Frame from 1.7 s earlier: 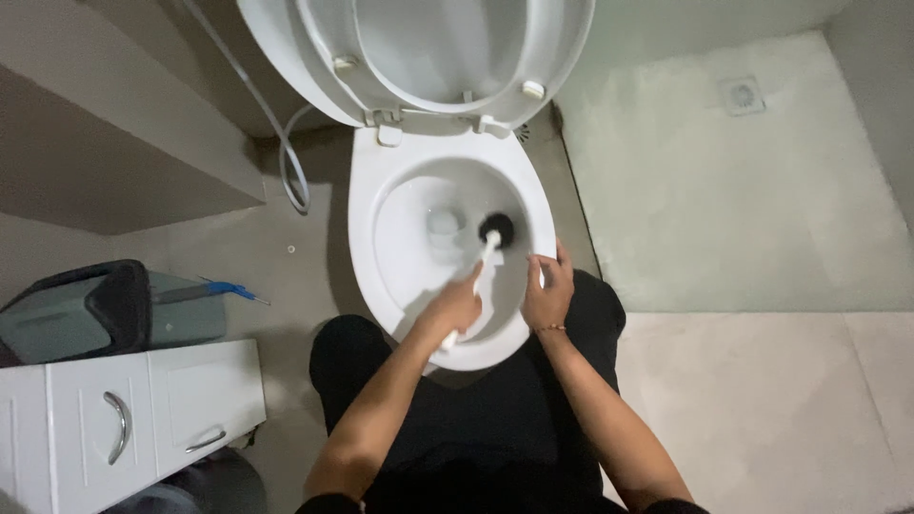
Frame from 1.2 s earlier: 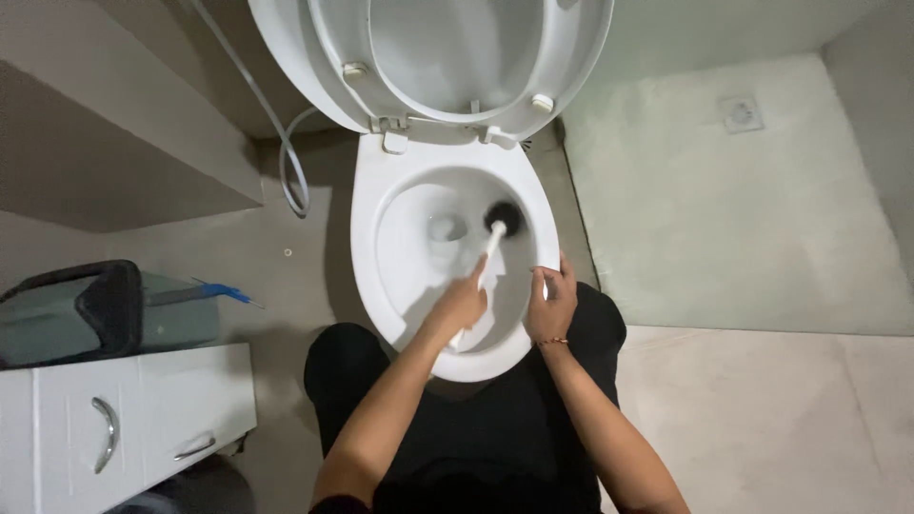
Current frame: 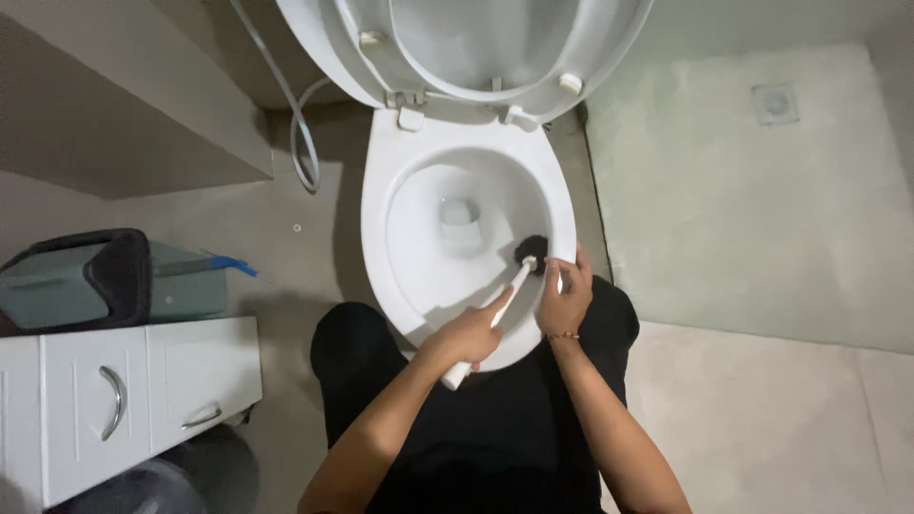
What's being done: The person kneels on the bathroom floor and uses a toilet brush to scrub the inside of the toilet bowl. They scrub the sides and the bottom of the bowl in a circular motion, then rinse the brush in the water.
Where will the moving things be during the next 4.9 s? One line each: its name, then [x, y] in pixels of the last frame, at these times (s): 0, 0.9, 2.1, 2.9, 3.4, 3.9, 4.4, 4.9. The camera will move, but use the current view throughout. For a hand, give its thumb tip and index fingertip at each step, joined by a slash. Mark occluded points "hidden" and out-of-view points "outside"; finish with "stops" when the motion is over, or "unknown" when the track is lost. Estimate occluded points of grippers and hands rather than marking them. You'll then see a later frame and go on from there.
white toilet brush with black bristles: [497, 311] [482, 316] [488, 324] [513, 331] [530, 307] [489, 315] [536, 282] [549, 258]
left hand: [497, 328]/[508, 291] [477, 331]/[495, 301] [494, 344]/[506, 305] [511, 332]/[531, 327] [505, 329]/[520, 303] [394, 241]/[381, 213] stops
right hand: [553, 258]/[545, 258] [550, 257]/[544, 258] [548, 257]/[543, 259] [543, 257]/[539, 256] [549, 306]/[547, 336] [523, 308]/[531, 328] [585, 257]/[572, 291] [599, 247]/[584, 273]

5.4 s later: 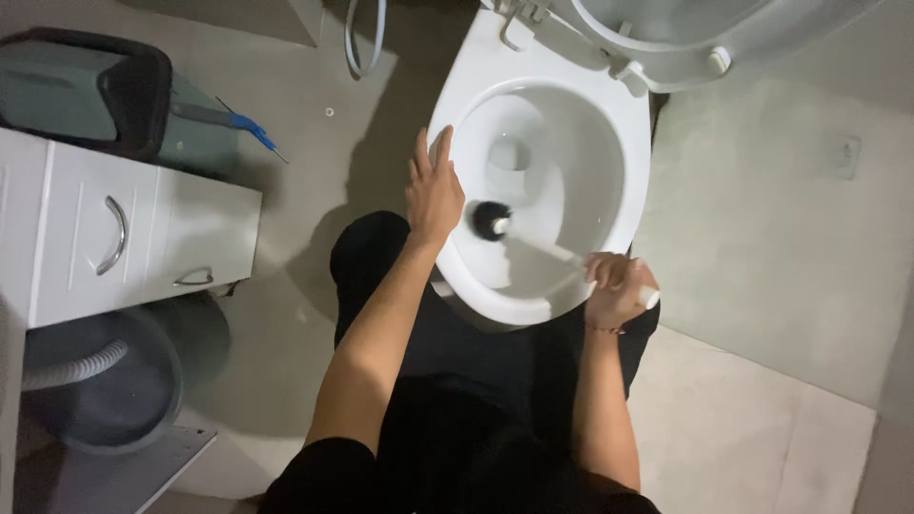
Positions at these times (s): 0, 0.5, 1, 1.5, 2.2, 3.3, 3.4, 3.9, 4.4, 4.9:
white toilet brush with black bristles: [563, 256] [566, 281] [560, 296] [569, 260] [538, 242] [496, 255] [489, 250] [478, 248] [502, 241] [508, 187]
right hand: [637, 263]/[610, 290] [642, 283]/[616, 315] [610, 316]/[592, 334] [602, 261]/[589, 293] [542, 251]/[538, 282] [501, 280]/[499, 294] [490, 279]/[488, 289] [477, 294]/[473, 283] [495, 272]/[522, 228] [498, 211]/[510, 195]

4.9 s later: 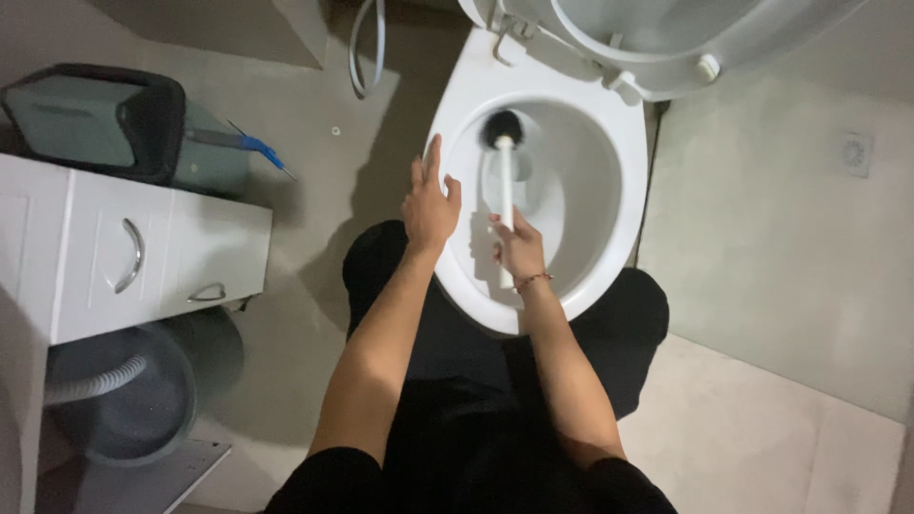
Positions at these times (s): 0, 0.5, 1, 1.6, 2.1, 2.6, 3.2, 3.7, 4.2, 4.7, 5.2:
white toilet brush with black bristles: [507, 200] [500, 210] [496, 192] [511, 194] [526, 222] [475, 223] [546, 233] [517, 268] [558, 266] [545, 258] [547, 245]
right hand: [498, 224]/[510, 207] [494, 226]/[506, 215] [488, 218]/[503, 199] [510, 219]/[512, 200] [518, 235]/[533, 222] [472, 244]/[481, 217] [552, 236]/[534, 222] [500, 271]/[500, 273] [546, 269]/[538, 280] [516, 262]/[528, 285] [514, 251]/[527, 275]

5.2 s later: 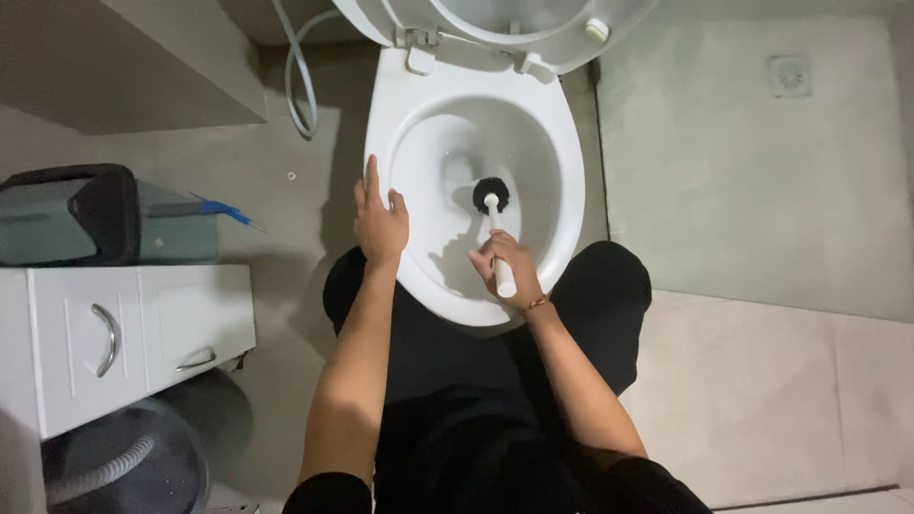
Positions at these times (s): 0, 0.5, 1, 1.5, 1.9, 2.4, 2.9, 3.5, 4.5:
white toilet brush with black bristles: [498, 238] [517, 239] [524, 189] [486, 281] [534, 254] [521, 259] [510, 282] [537, 295] [524, 259]
right hand: [469, 252]/[488, 271] [505, 239]/[517, 266] [496, 209]/[516, 220] [482, 288]/[480, 297] [504, 257]/[523, 280] [514, 259]/[522, 284] [517, 277]/[523, 302] [523, 280]/[536, 318] [510, 248]/[515, 268]

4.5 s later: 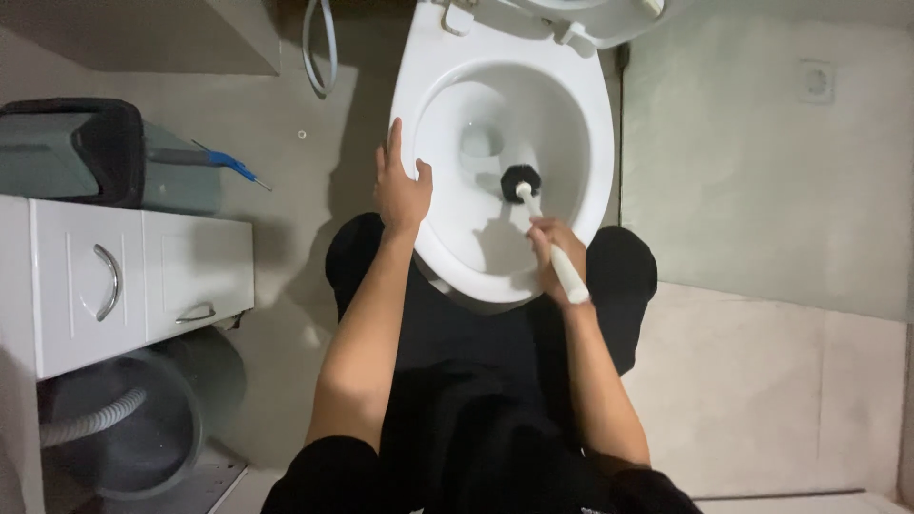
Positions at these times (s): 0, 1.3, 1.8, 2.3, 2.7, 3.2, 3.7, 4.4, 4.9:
white toilet brush with black bristles: [547, 236] [488, 253] [498, 221] [516, 203] [522, 184] [528, 202] [552, 247] [501, 233] [542, 231]
right hand: [534, 223]/[536, 245] [466, 252]/[476, 267] [470, 221]/[479, 222] [485, 192]/[502, 215] [492, 178]/[497, 185] [502, 194]/[504, 201] [524, 229]/[519, 248] [476, 232]/[477, 225] [539, 240]/[534, 255]

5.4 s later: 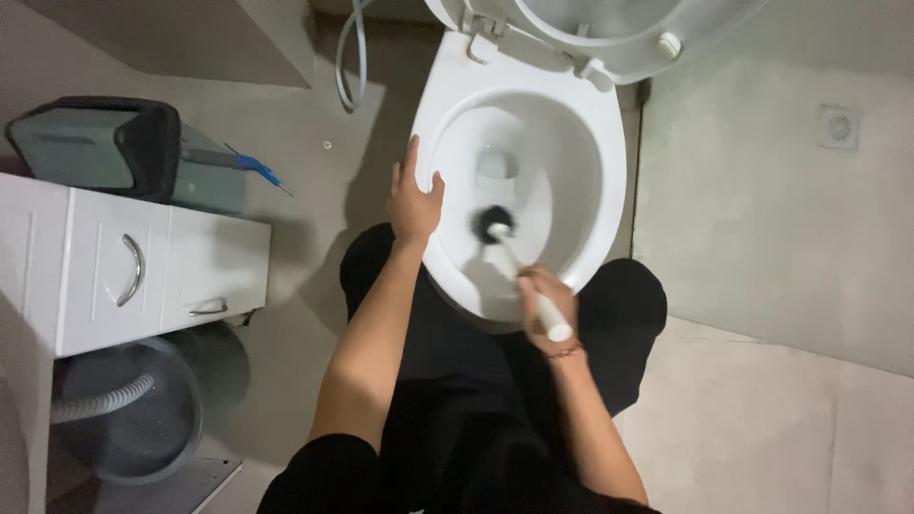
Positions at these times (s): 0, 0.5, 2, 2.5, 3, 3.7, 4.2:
white toilet brush with black bristles: [524, 274] [517, 279] [480, 248] [517, 246] [511, 250] [513, 236] [516, 228]
right hand: [519, 276]/[515, 292] [515, 277]/[513, 295] [459, 274]/[482, 284] [492, 275]/[507, 280] [490, 278]/[506, 286] [492, 260]/[509, 269] [493, 250]/[510, 254]

